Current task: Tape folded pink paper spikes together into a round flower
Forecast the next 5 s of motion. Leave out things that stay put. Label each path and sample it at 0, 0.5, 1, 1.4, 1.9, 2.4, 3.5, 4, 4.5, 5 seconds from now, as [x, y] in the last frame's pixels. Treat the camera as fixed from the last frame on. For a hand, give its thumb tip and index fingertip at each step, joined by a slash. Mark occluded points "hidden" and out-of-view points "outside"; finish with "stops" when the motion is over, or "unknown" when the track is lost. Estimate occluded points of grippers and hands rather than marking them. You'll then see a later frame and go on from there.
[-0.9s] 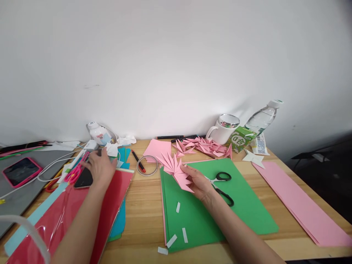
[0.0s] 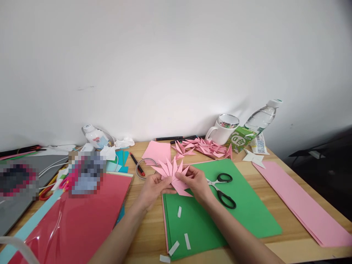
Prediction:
fan of joined pink paper spikes: [174, 177] [179, 189] [175, 184] [163, 167] [185, 164] [175, 172] [174, 169] [180, 173] [175, 188] [177, 187]
left hand: [175, 178]/[175, 181] [182, 189]/[180, 191] [177, 181]/[175, 185] [166, 173]/[166, 174] [170, 181]/[156, 163] [175, 179]/[174, 180] [171, 176]/[171, 177] [157, 177]/[159, 167] [152, 169]/[151, 166] [159, 170]/[159, 166]
right hand: [175, 177]/[177, 172] [176, 178]/[182, 181] [177, 173]/[180, 171] [174, 182]/[169, 172] [185, 167]/[185, 164] [175, 179]/[176, 180] [177, 172]/[178, 173] [185, 164]/[183, 163] [176, 176]/[173, 170] [191, 167]/[185, 166]

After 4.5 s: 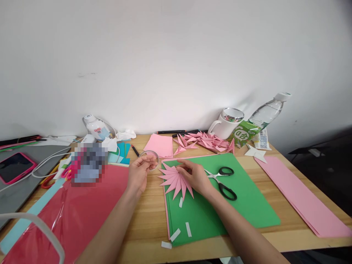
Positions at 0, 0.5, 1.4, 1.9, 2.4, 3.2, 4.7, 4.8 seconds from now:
thin roll of double-sided tape: [149, 161] [149, 161] [149, 161] [149, 161] [158, 161] [168, 163] [160, 155] [160, 157]
left hand: [154, 160]/[153, 157] [161, 161]/[161, 158] [144, 158]/[147, 152] [141, 158]/[140, 149] [152, 155]/[153, 158] [174, 175]/[174, 154] [160, 162]/[162, 150] [161, 162]/[162, 151]
right hand: [178, 168]/[175, 162] [192, 159]/[186, 158] [183, 166]/[181, 167] [175, 176]/[174, 172] [174, 175]/[181, 162] [179, 166]/[178, 161] [233, 189]/[220, 176] [231, 185]/[220, 174]

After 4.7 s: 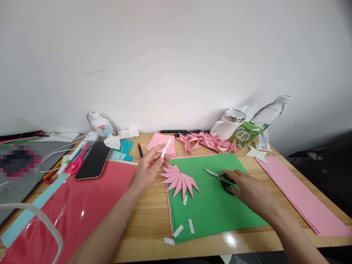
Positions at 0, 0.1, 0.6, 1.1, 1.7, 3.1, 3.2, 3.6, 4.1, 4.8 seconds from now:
thin roll of double-sided tape: [164, 152] [164, 154] [166, 159] [168, 165] [169, 167] [168, 158] [169, 161] [168, 168] [168, 171] [156, 170]
black-handled scissors: [223, 179] [224, 178] [192, 173] [188, 170] [191, 165] [190, 172] [188, 170] [187, 170] [191, 166] [222, 171]
longer white tape strip: hidden hidden hidden hidden hidden [150, 128] [153, 129] [156, 128] [156, 129] [154, 135]
left hand: [164, 158]/[166, 147] [165, 158]/[166, 148] [168, 161]/[166, 152] [173, 165]/[173, 158] [174, 166]/[173, 161] [168, 162]/[149, 133] [169, 162]/[150, 133] [172, 165]/[152, 135] [173, 169]/[154, 135] [159, 161]/[151, 137]
right hand: [235, 187]/[222, 175] [233, 184]/[222, 173] [196, 176]/[186, 161] [192, 172]/[181, 157] [199, 167]/[182, 159] [191, 175]/[182, 159] [191, 175]/[181, 159] [190, 174]/[178, 159] [195, 170]/[182, 164] [212, 164]/[210, 163]

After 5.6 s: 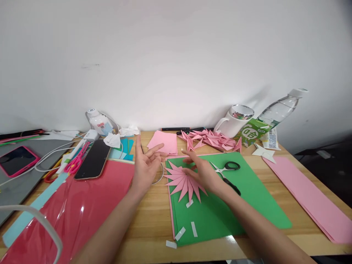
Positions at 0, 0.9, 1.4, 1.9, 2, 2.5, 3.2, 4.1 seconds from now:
fan of joined pink paper spikes: [185, 180] [177, 172] [173, 177] [173, 184] stops
short white tape strip: [184, 150] [195, 141] [182, 155] [185, 171] [185, 170] [183, 177] [184, 174] [182, 170]
left hand: [163, 154]/[140, 135] [177, 165]/[155, 149] [177, 167]/[156, 150] [179, 169]/[161, 151] [180, 170]/[161, 151] [179, 172]/[159, 149] [180, 173]/[158, 150] [178, 172]/[157, 147]
right hand: [185, 168]/[182, 153] [181, 165]/[191, 140] [190, 156]/[190, 154] [188, 162]/[187, 170] [188, 162]/[188, 170] [183, 173]/[186, 175] [182, 178]/[186, 174] [179, 178]/[183, 170]

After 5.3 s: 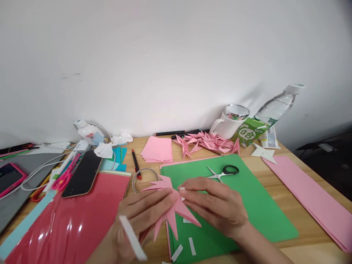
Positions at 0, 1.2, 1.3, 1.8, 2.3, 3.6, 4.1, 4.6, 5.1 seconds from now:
fan of joined pink paper spikes: [169, 201] [169, 203] [169, 203] [171, 204] [173, 202] [174, 200] [172, 199] [167, 190] [165, 194]
longer white tape strip: hidden hidden hidden hidden [181, 256] [188, 255] [193, 247] hidden hidden
short white tape strip: [182, 192] hidden hidden [183, 200] [187, 200] [186, 198] hidden hidden hidden
right hand: [189, 200]/[177, 195] [189, 200]/[176, 200] [188, 200]/[176, 199] [186, 193]/[179, 195] [182, 194]/[188, 198] [180, 190]/[185, 189] [176, 187]/[181, 191] [180, 186]/[174, 186] [180, 185]/[175, 186]

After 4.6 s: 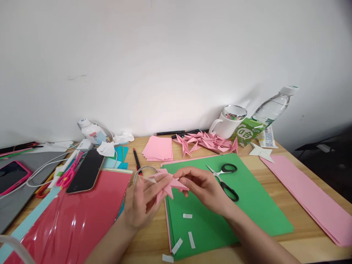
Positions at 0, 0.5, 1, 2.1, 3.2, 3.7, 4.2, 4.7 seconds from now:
fan of joined pink paper spikes: [167, 184] [165, 189] [166, 194] [164, 195] [163, 195] [160, 185] stops
short white tape strip: hidden hidden hidden hidden [174, 183] [177, 183] [186, 196] [186, 196]
left hand: [166, 190]/[147, 175] [169, 175]/[143, 151] [171, 178]/[148, 156] [170, 177]/[149, 157] [171, 180]/[151, 157] [163, 170]/[141, 153] stops
right hand: [180, 180]/[174, 181] [180, 180]/[175, 181] [174, 183]/[174, 185] [176, 182]/[171, 184] [177, 179]/[175, 184] [177, 179]/[181, 185] [183, 169]/[184, 170] [183, 153]/[184, 150]

